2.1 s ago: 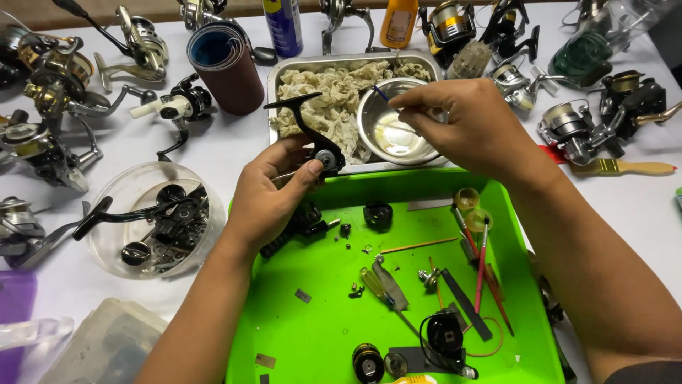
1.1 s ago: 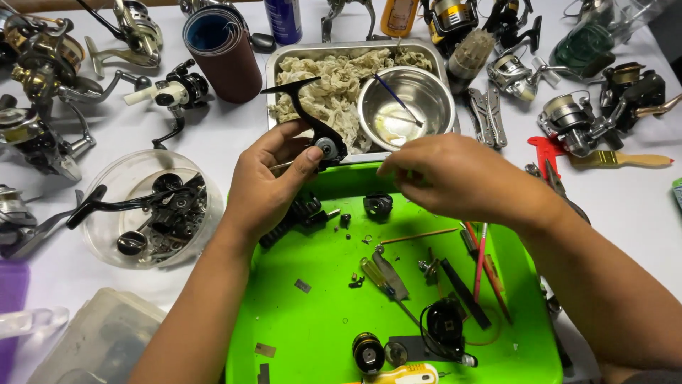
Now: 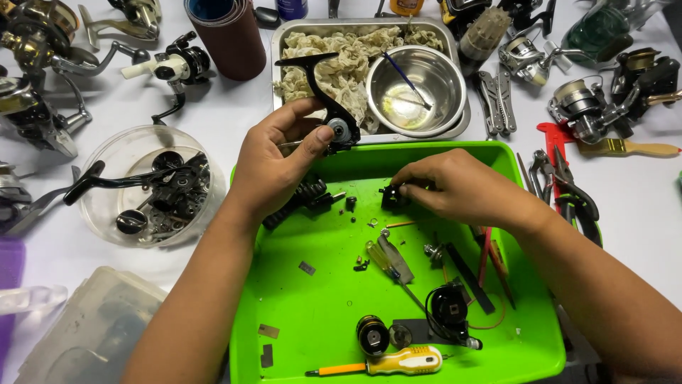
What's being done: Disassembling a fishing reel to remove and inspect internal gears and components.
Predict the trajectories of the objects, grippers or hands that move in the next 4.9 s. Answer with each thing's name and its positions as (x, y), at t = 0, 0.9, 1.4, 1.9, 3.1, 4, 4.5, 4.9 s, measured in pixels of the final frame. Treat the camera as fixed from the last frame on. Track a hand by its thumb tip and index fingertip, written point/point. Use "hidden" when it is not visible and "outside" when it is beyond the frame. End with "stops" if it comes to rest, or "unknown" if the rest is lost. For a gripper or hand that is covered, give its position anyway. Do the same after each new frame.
black fishing reel body: (336, 121) (336, 124) (337, 126) (339, 128) (353, 142) (357, 149) stops
silver drive gear: (338, 130) (338, 134) (338, 135) (340, 137) (354, 153) (357, 160) (362, 165) (360, 166)
left hand: (327, 129)/(324, 100) (328, 132)/(325, 107) (331, 135)/(326, 109) (336, 140)/(328, 112) (343, 171)/(345, 136) (350, 176)/(351, 142) (358, 184)/(359, 144) (359, 185)/(358, 146)
right hand: (402, 188)/(392, 183) (410, 159)/(394, 152) (411, 160)/(397, 157) (413, 160)/(396, 158) (390, 203)/(390, 187) (394, 203)/(391, 179) (373, 168)/(370, 160) (365, 160)/(375, 166)

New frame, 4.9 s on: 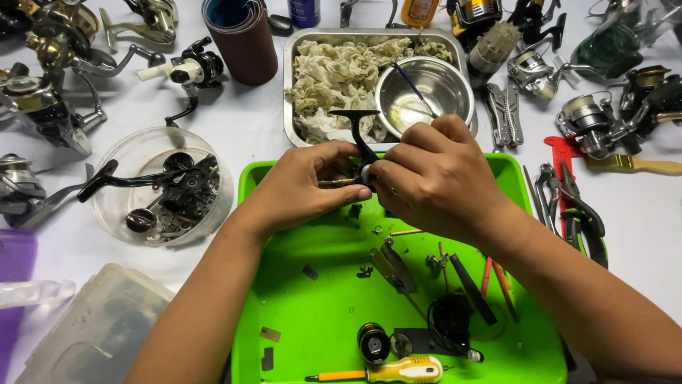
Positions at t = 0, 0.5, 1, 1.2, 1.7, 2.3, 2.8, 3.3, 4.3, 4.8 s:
black fishing reel body: (365, 161) (365, 164) (370, 171) (371, 173) (376, 174) (375, 160) (389, 172) stops
silver drive gear: (368, 174) (369, 175) (373, 184) (375, 187) (378, 188) (376, 170) (388, 179) (393, 178) (391, 181) (391, 182)
left hand: (367, 192)/(367, 154) (367, 195)/(365, 160) (369, 204)/(374, 175) (370, 206)/(377, 175) (371, 207)/(381, 172) (367, 187)/(358, 157) (361, 172)/(345, 181) (364, 182)/(362, 175) (364, 181)/(361, 183) (359, 180)/(356, 188)
right hand: (373, 169)/(383, 174) (365, 181)/(368, 159) (371, 187)/(382, 172) (370, 191)/(384, 175) (375, 192)/(384, 176) (367, 192)/(367, 140) (380, 196)/(381, 164) (385, 197)/(380, 159) stops

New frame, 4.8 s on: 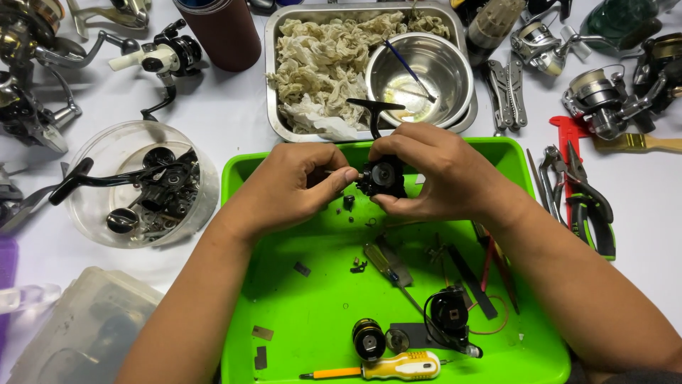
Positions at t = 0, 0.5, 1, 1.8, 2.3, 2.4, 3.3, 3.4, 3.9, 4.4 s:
black fishing reel body: (383, 166) (384, 166) (374, 169) (365, 168) (370, 177) (370, 177) (356, 156) (345, 168) (342, 214) (364, 199)
silver drive gear: (383, 174) (384, 175) (373, 178) (369, 175) (375, 185) (375, 185) (411, 163) (412, 174) (417, 211) (418, 213)
left hand: (348, 173)/(345, 181) (351, 180)/(353, 175) (362, 199)/(367, 148) (364, 198)/(359, 160) (367, 206)/(363, 171) (367, 207)/(363, 172) (352, 193)/(341, 161) (341, 208)/(325, 173) (337, 250)/(323, 222) (360, 234)/(347, 202)
right hand: (376, 193)/(369, 154) (377, 193)/(369, 157) (366, 194)/(360, 157) (370, 179)/(368, 161) (373, 187)/(379, 173) (375, 189)/(379, 176) (418, 173)/(418, 152) (419, 185)/(418, 165) (420, 225)/(419, 199) (418, 227)/(426, 205)

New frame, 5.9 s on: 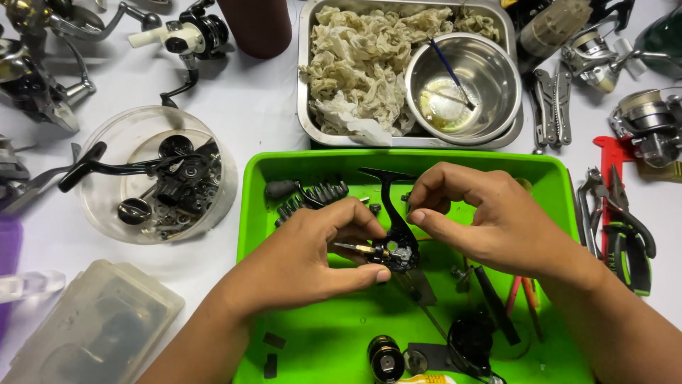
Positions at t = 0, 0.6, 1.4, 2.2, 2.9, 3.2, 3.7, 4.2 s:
black fishing reel body: (399, 243) (398, 238) (413, 230) (408, 229) (407, 229) (408, 226) (412, 224) (415, 222)
left hand: (385, 277)/(378, 244) (385, 274)/(376, 238) (376, 244)/(370, 237) (375, 245)/(371, 240) (376, 243)/(368, 242) (370, 234)/(362, 232) (368, 230)/(360, 231) (366, 228)/(356, 231)
right hand: (413, 216)/(415, 211) (418, 228)/(408, 193) (432, 224)/(449, 201) (428, 223)/(447, 202) (428, 228)/(444, 205) (429, 225)/(448, 202) (432, 222)/(451, 201) (434, 219)/(455, 198)

